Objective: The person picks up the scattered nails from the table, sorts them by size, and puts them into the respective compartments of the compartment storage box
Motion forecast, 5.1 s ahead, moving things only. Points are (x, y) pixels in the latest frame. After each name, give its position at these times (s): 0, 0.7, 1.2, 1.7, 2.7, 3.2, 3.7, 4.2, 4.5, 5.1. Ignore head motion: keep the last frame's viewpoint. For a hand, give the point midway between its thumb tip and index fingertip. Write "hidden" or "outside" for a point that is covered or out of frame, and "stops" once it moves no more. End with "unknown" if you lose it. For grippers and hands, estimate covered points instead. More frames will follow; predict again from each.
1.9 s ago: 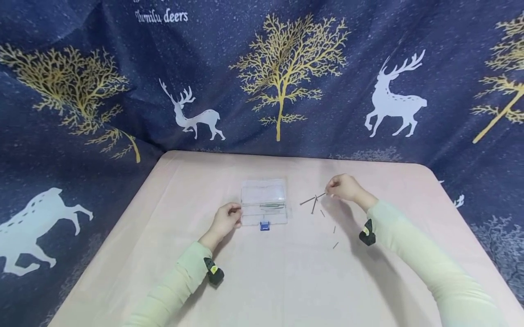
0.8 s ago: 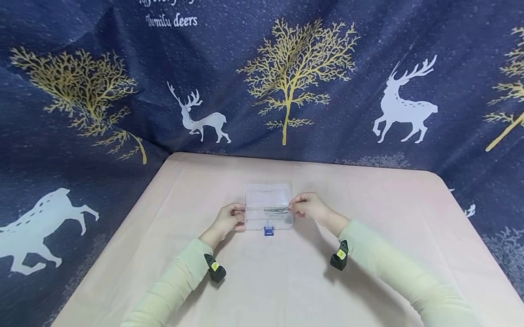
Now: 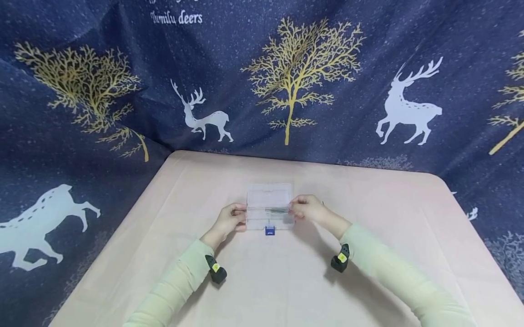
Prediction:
short metal nail: (343, 253) (343, 253) (343, 253) (342, 253) (340, 254) (336, 251) (329, 243) (318, 233) (310, 224) (297, 215)
right hand: (290, 208) (318, 218) (331, 240) (337, 254) (339, 257) (336, 254) (330, 246) (321, 234) (312, 227) (299, 218)

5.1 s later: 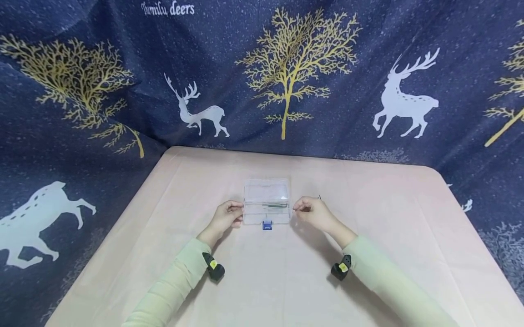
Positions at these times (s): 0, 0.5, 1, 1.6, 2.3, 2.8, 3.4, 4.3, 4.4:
short metal nail: (294, 210) (281, 209) (279, 210) (281, 210) hidden hidden hidden hidden hidden
right hand: (296, 212) (282, 211) (279, 213) (282, 213) (308, 213) (319, 209) (322, 206) (319, 211) (319, 212)

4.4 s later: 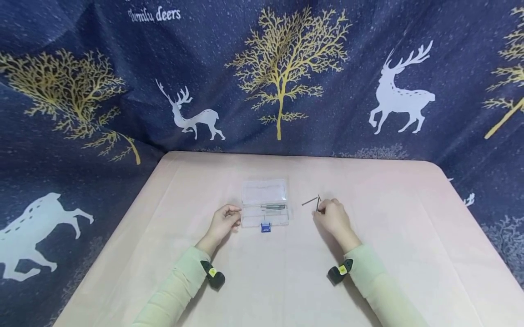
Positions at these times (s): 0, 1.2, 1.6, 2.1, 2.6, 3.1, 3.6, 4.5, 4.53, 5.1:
long metal nail: (318, 204) (313, 211) (313, 210) (309, 205) (293, 202) (278, 205) (272, 207) hidden hidden hidden
right hand: (317, 213) (323, 214) (323, 208) (317, 203) (301, 201) (284, 203) (281, 204) (296, 202) (298, 202) (314, 214)

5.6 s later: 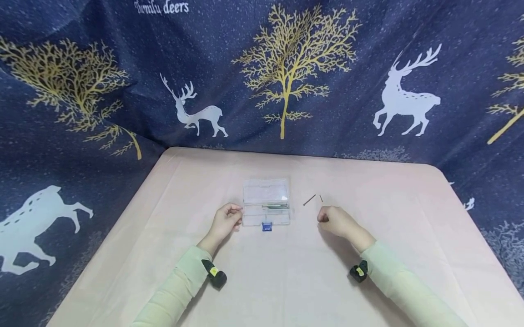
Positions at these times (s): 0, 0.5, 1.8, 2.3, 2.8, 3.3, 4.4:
short metal nail: (321, 223) (320, 224) (312, 216) (295, 210) (279, 211) (279, 218) (279, 218)
right hand: (320, 225) (322, 226) (315, 214) (296, 212) (280, 213) (286, 214) (331, 230)

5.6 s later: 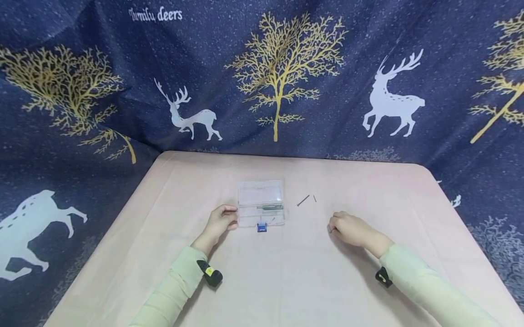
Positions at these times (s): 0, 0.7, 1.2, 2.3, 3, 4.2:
short metal nail: (331, 231) (331, 230) (323, 231) (303, 217) (287, 219) (278, 217)
right hand: (333, 232) (335, 234) (326, 234) (305, 221) (289, 223) (281, 213)

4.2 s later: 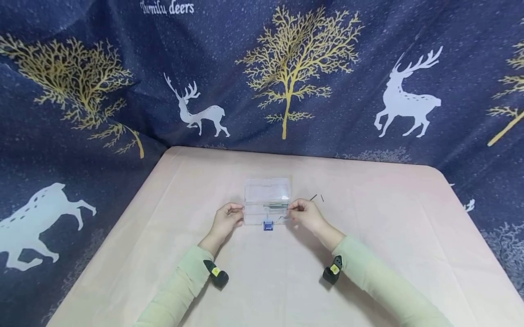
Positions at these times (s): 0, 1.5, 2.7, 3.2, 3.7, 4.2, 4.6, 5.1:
short metal nail: (323, 198) (322, 197) (322, 200) (310, 201) (295, 207) (285, 217) stops
right hand: (288, 212) (324, 202) (326, 202) (312, 203) (297, 209) (294, 211) (304, 205) (309, 206)

